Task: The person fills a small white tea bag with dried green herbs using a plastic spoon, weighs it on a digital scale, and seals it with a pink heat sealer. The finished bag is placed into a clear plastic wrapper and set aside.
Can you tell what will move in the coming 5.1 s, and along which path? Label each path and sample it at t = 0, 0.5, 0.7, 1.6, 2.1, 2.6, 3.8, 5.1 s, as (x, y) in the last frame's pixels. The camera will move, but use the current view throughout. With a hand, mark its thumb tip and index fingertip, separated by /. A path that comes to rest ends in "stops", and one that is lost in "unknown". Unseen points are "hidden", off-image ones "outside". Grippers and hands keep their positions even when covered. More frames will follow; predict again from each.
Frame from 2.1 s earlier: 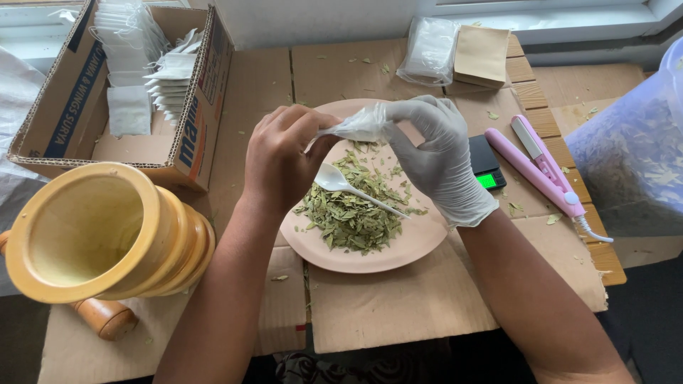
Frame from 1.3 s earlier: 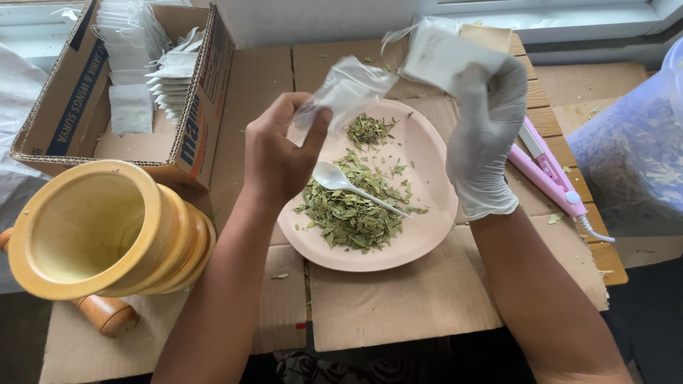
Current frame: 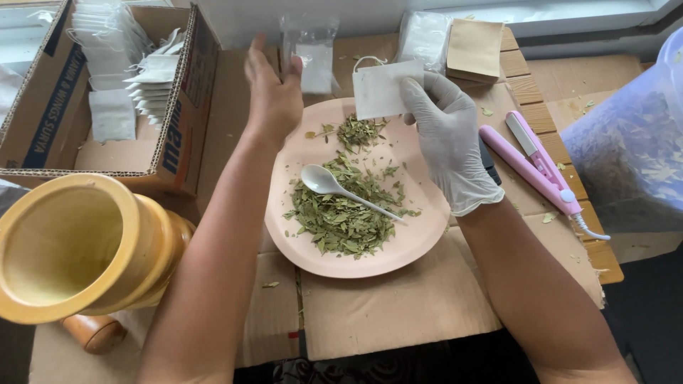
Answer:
small white tea bag: (385, 90) (347, 147) (344, 161) (309, 141) (309, 152) (302, 156) (334, 184) (266, 136)
white plastic spoon: (343, 191) (343, 191) (343, 191) (351, 185) (376, 146) (382, 141) (371, 181) (320, 177)
left hand: (296, 65)/(264, 37) (337, 144)/(335, 98) (333, 149)/(328, 149) (304, 153)/(296, 150) (304, 157)/(302, 151) (314, 157)/(304, 158) (347, 214)/(350, 153) (290, 152)/(243, 92)
right hand: (404, 83)/(396, 81) (358, 145)/(354, 134) (354, 144)/(351, 113) (408, 189)/(406, 176) (434, 160)/(441, 153) (455, 154)/(452, 158) (420, 180)/(417, 181) (360, 171)/(350, 167)

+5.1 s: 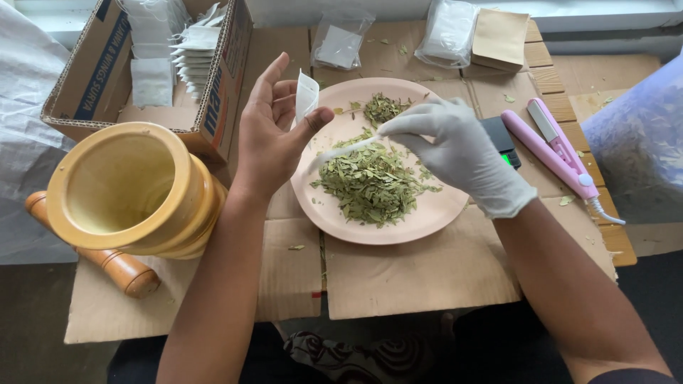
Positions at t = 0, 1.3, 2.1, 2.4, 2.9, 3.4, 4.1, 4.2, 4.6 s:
small white tea bag: (306, 100) (318, 108) (316, 108) (316, 107) (319, 109) (325, 112) (327, 113) (335, 116) (353, 150)
white plastic spoon: (350, 147) (389, 112) (356, 144) (365, 164) (431, 125) (414, 120) (408, 131) (424, 127) (445, 123)
left hand: (330, 114)/(285, 60) (343, 124)/(311, 74) (340, 123)/(307, 71) (341, 123)/(306, 71) (344, 125)/(311, 73) (350, 129)/(318, 76) (352, 133)/(323, 82) (358, 140)/(332, 88) (369, 175)/(361, 117)
right hand: (390, 141)/(381, 136) (430, 113)/(423, 104) (395, 130)/(387, 125) (406, 147)/(394, 141) (483, 112)/(476, 110) (468, 116)/(458, 110) (459, 120)/(452, 113) (474, 116)/(471, 109) (502, 101)/(506, 100)

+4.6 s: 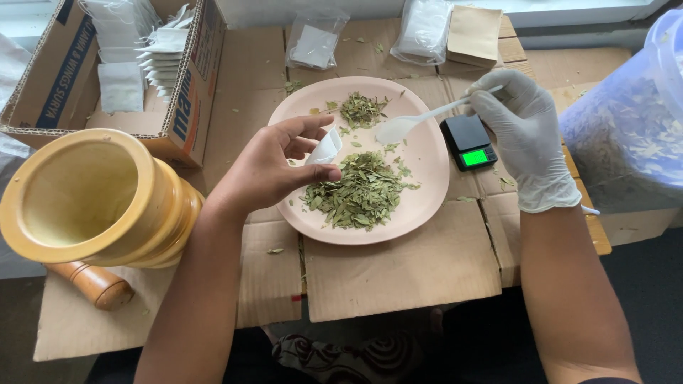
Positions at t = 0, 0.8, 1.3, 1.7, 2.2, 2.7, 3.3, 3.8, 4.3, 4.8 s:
small white tea bag: (324, 149) (318, 137) (318, 136) (317, 136) (325, 150) (333, 163) (330, 155) (326, 149) (329, 151) (332, 156)
white plastic spoon: (418, 118) (418, 124) (415, 103) (389, 133) (397, 142) (417, 144) (398, 145) (402, 141) (406, 137) (405, 136)
left hand: (341, 174)/(333, 116) (336, 159)/(323, 106) (336, 159)/(322, 105) (336, 158)/(321, 105) (340, 176)/(333, 118) (347, 190)/(344, 131) (347, 190)/(339, 122) (345, 181)/(331, 112) (350, 182)/(341, 115) (353, 186)/(346, 119)
right hand: (473, 96)/(477, 94) (464, 101)/(466, 95) (461, 94)/(464, 89) (438, 118)/(437, 110) (442, 117)/(438, 110) (457, 111)/(452, 108) (436, 118)/(433, 111) (448, 113)/(448, 105) (464, 108)/(458, 100) (462, 107)/(457, 100)

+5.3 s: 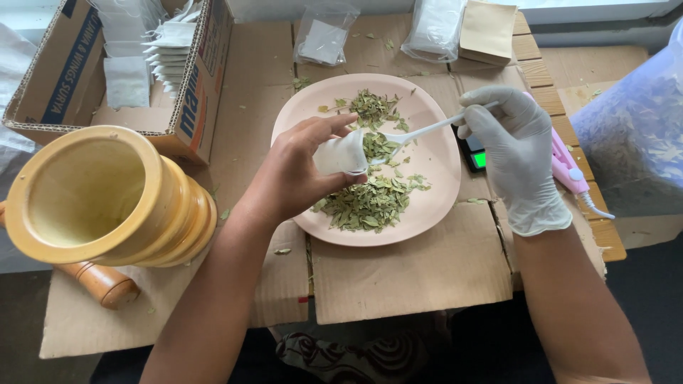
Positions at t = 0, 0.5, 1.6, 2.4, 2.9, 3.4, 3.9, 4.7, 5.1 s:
small white tea bag: (341, 155) (353, 146) (351, 138) (352, 132) (351, 134) (353, 136) (321, 110) (329, 126) (344, 149)
white plastic spoon: (411, 135) (405, 135) (400, 137) (417, 115) (430, 138) (433, 129) (382, 190) (398, 145) (407, 145)
left hand: (363, 180)/(356, 117) (367, 172)/(359, 117) (369, 155)/(351, 106) (370, 154)/(347, 104) (369, 154)/(347, 102) (369, 156)/(349, 104) (340, 127)/(317, 85) (358, 151)/(334, 100) (366, 168)/(353, 131)
right hand: (469, 112)/(464, 104) (442, 125)/(449, 112) (449, 155)/(455, 146) (484, 142)/(491, 135) (504, 132)/(504, 139) (512, 124)/(516, 129) (430, 156)/(420, 155) (445, 125)/(443, 116) (452, 127)/(448, 119)

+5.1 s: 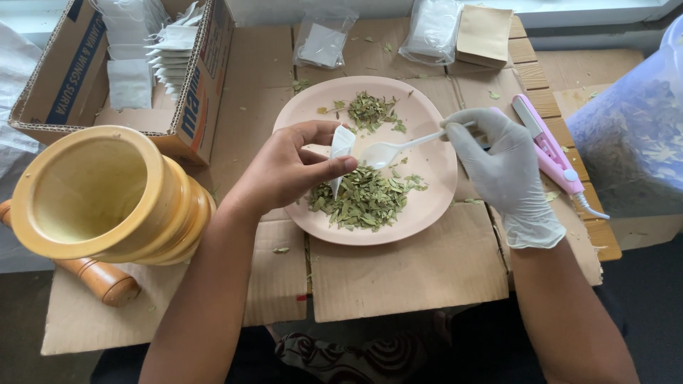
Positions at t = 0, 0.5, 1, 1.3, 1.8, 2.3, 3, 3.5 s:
small white tea bag: (340, 149) (342, 148) (330, 132) (339, 141) (343, 152) (347, 153) (354, 145) (340, 122)
white plastic spoon: (402, 146) (390, 154) (407, 139) (418, 132) (416, 132) (408, 137) (389, 147) (431, 108)
left hand: (361, 168)/(349, 132) (359, 158)/(350, 129) (349, 154)/(335, 112) (353, 166)/(340, 113) (358, 175)/(353, 119) (361, 175)/(352, 119) (374, 165)/(361, 114) (354, 136)/(346, 105)
right hand: (446, 128)/(443, 120) (433, 132)/(426, 129) (466, 115)/(456, 118) (485, 110)/(475, 114) (484, 112)/(474, 113) (475, 118)/(463, 117) (444, 156)/(442, 149) (512, 131)/(514, 126)

